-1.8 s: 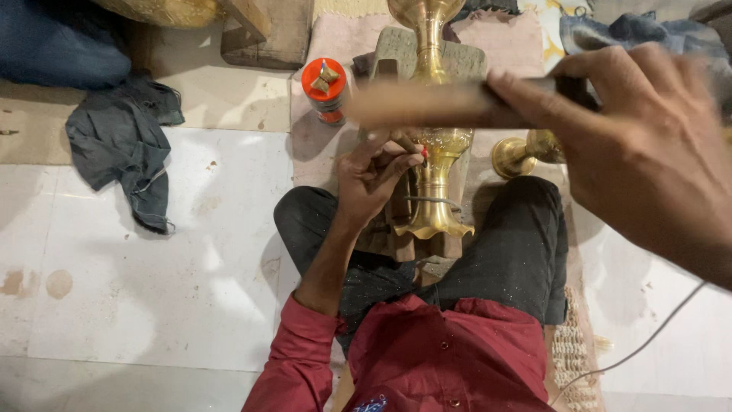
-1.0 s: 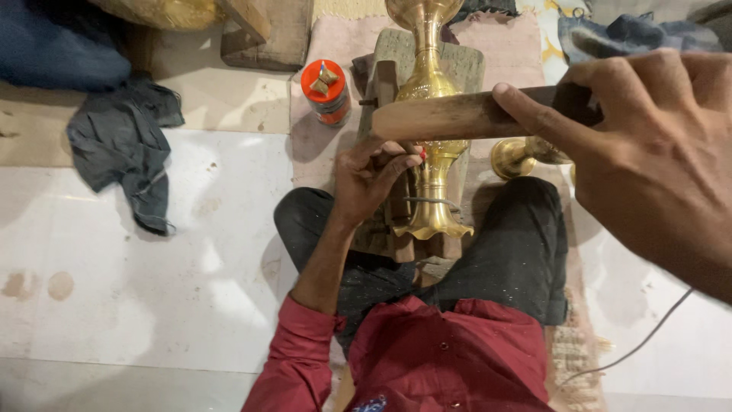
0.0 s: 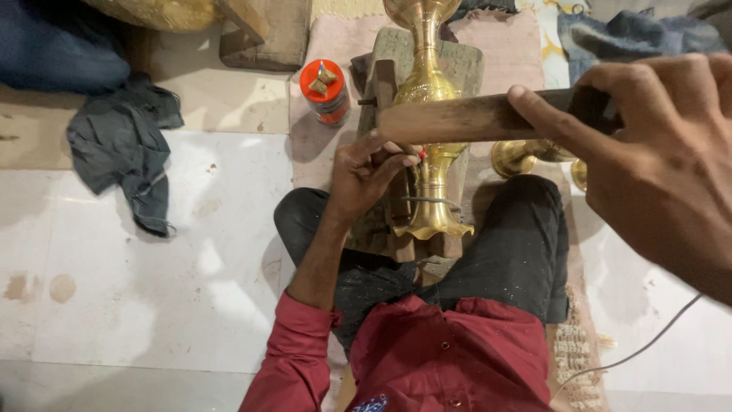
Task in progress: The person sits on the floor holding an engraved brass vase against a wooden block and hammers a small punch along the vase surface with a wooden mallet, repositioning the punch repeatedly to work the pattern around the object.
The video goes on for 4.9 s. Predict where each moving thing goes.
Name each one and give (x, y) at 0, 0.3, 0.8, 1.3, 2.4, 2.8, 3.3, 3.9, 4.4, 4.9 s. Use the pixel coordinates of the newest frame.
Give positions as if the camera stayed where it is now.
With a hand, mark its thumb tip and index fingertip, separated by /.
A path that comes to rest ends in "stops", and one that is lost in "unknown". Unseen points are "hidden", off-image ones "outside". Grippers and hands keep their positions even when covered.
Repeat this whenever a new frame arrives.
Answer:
flat wooden mallet: (520, 116) (533, 118) (533, 172) (533, 179) (617, 174) (574, 192) (592, 201) (551, 185) (571, 194) (598, 174)
small engraving punch: (407, 148) (406, 142) (465, 140) (485, 157) (484, 157) (482, 157) (477, 159) (471, 160) (462, 164) (453, 168)
left hand: (409, 160)/(409, 143) (407, 154)/(406, 126) (466, 163)/(480, 126) (468, 170)/(503, 143) (468, 162)/(503, 140) (467, 168)/(496, 142) (464, 174)/(492, 147) (460, 175)/(485, 146) (453, 178)/(476, 148) (447, 183)/(468, 155)
right hand: (581, 134)/(531, 99) (598, 146)/(553, 104) (539, 210)/(554, 163) (529, 224)/(549, 179) (563, 228)/(607, 191) (561, 228)/(589, 196) (561, 230)/(608, 191) (565, 230)/(588, 194) (567, 226)/(600, 186) (570, 228)/(590, 192)

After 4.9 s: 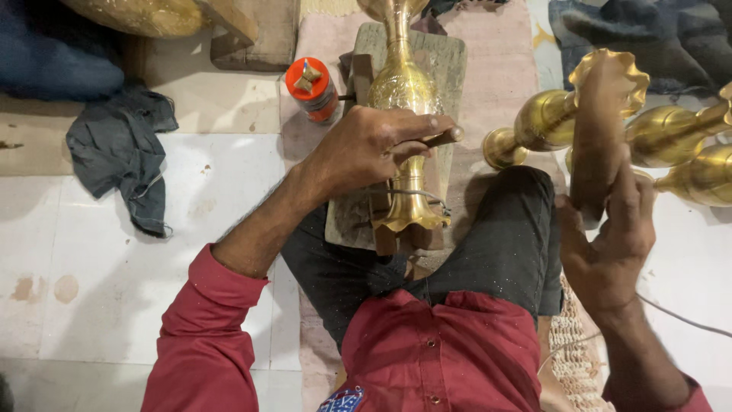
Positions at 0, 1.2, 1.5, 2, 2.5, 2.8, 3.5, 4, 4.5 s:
flat wooden mallet: (599, 140) (511, 163) (515, 163) (515, 161) (547, 191) (511, 154) (529, 182) (531, 158) (594, 116)
small engraving punch: (437, 140) (407, 148) (407, 151) (402, 160) (390, 166) (377, 150) (397, 179) (473, 153) (477, 149)
left hand: (431, 157)/(452, 124) (412, 163)/(426, 134) (408, 165)/(418, 143) (398, 169)/(406, 157) (386, 172)/(398, 153) (376, 160)/(375, 146) (408, 183)/(400, 154) (468, 176)/(479, 134) (473, 172)/(481, 131)
right hand: (570, 203)/(590, 160) (557, 186)/(555, 149) (559, 191)/(552, 154) (551, 182)/(545, 143) (554, 184)/(518, 162) (538, 196)/(534, 147) (516, 223)/(518, 200) (552, 201)/(561, 149) (579, 181)/(598, 124)

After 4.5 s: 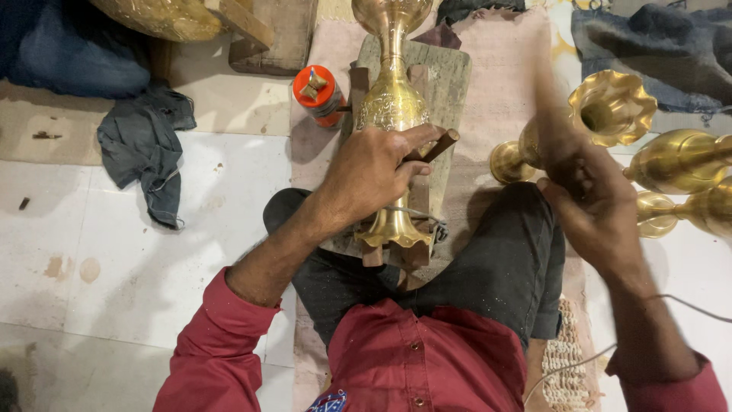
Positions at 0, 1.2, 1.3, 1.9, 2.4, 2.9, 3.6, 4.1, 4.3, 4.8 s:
flat wooden mallet: (557, 120) (573, 162) (533, 154) (587, 114) (572, 105) (572, 117) (543, 121) (546, 115) (519, 125) (493, 126)
small engraving punch: (437, 149) (439, 150) (438, 150) (432, 147) (426, 148) (422, 148) (417, 150) (409, 152) (405, 152) (393, 157)
left hand: (433, 171)/(442, 130) (432, 167)/(446, 131) (431, 164)/(445, 129) (428, 172)/(435, 130) (420, 167)/(429, 127) (416, 171)/(427, 129) (407, 173)/(418, 135) (404, 176)/(412, 133) (403, 175)/(408, 132) (392, 179)/(395, 139)
right hand: (542, 186)/(561, 129) (560, 198)/(577, 138) (565, 193)/(563, 147) (567, 190)/(599, 125) (564, 184)/(571, 130) (563, 183)/(568, 126) (580, 179)/(577, 125) (573, 171)/(557, 118) (583, 167)/(556, 111) (563, 175)/(526, 114)

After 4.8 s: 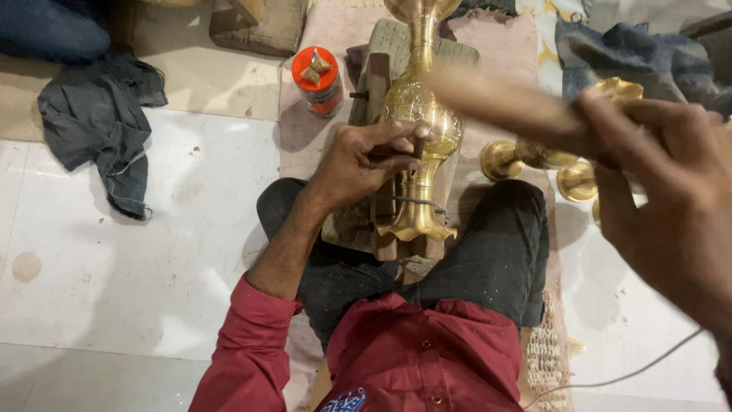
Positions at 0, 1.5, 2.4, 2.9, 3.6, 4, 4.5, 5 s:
flat wooden mallet: (543, 118) (516, 175) (492, 199) (480, 198) (493, 199) (527, 169) (566, 175) (595, 192)
small engraving punch: (419, 145) (331, 142) (366, 175) (407, 182) (394, 134) (473, 157) (485, 159) (482, 157)
left hand: (414, 167)/(423, 127) (341, 146)/(326, 122) (374, 180)/(362, 154) (420, 192)/(402, 162) (405, 153)/(397, 117) (460, 160)/(490, 142) (465, 170)/(499, 145) (465, 167)/(500, 141)
right hand: (603, 165)/(584, 107) (542, 228)/(552, 172) (447, 230)/(457, 220) (438, 228)/(446, 215) (468, 232)/(473, 208) (521, 219)/(552, 167) (537, 222)/(573, 184) (559, 224)/(606, 184)

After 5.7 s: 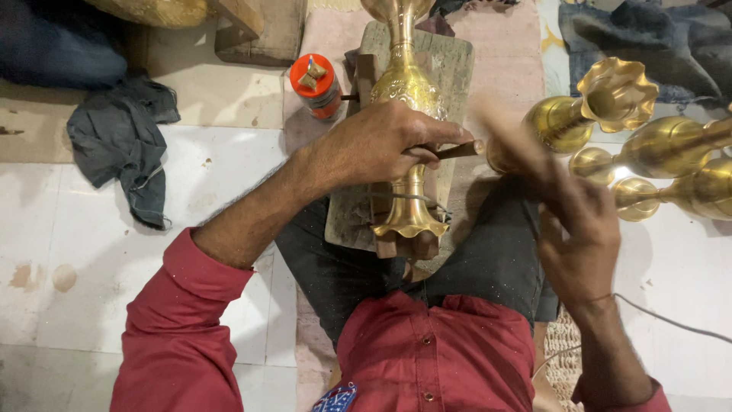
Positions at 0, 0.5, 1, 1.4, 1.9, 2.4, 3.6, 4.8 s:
flat wooden mallet: (534, 164) (535, 160) (512, 166) (594, 135) (592, 115) (529, 144) (530, 170) (534, 176)
small engraving punch: (455, 151) (451, 150) (435, 151) (427, 155) (420, 147) (412, 135) (446, 151) (437, 152)
left hand: (438, 165)/(468, 138) (436, 169)/(464, 134) (420, 170)/(447, 136) (417, 169)/(442, 141) (414, 164)/(425, 133) (413, 153)/(424, 124) (444, 166)/(470, 140) (436, 167)/(459, 131)
right hand: (542, 214)/(556, 165) (560, 212)/(580, 169) (548, 212)/(540, 163) (569, 204)/(595, 163) (547, 185)/(564, 135) (551, 204)/(561, 145) (553, 209)/(574, 182) (569, 220)/(568, 188)

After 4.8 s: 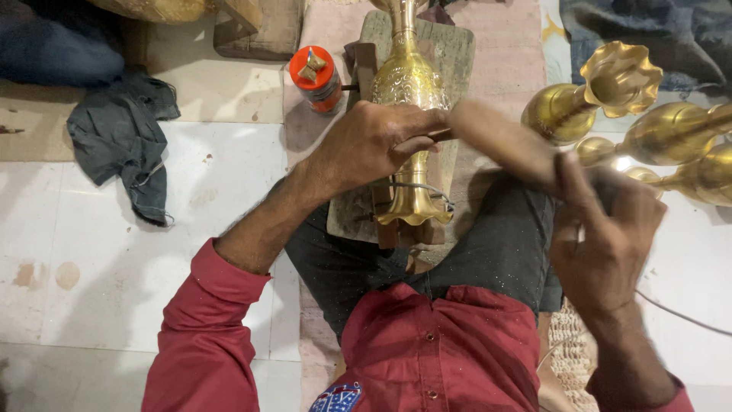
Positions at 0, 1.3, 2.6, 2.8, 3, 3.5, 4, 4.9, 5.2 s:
flat wooden mallet: (535, 158) (572, 152) (498, 149) (493, 152) (492, 155) (478, 168) (507, 145) (520, 116) (587, 63)
small engraving punch: (438, 135) (424, 140) (388, 151) (384, 150) (385, 146) (385, 134) (386, 122) (444, 125) (441, 126)
left hand: (437, 150)/(459, 113) (418, 154)/(431, 128) (395, 151)/(406, 134) (392, 153)/(401, 135) (381, 153)/(394, 127) (377, 156)/(391, 141) (393, 142)/(389, 106) (437, 153)/(444, 106) (429, 146)/(443, 108)
right hand: (570, 201)/(569, 168) (557, 187)/(576, 148) (553, 179)/(537, 148) (543, 179)/(522, 148) (549, 177)/(518, 153) (533, 193)/(508, 170) (537, 194)/(533, 134) (569, 155)/(550, 106) (580, 140)/(596, 73)

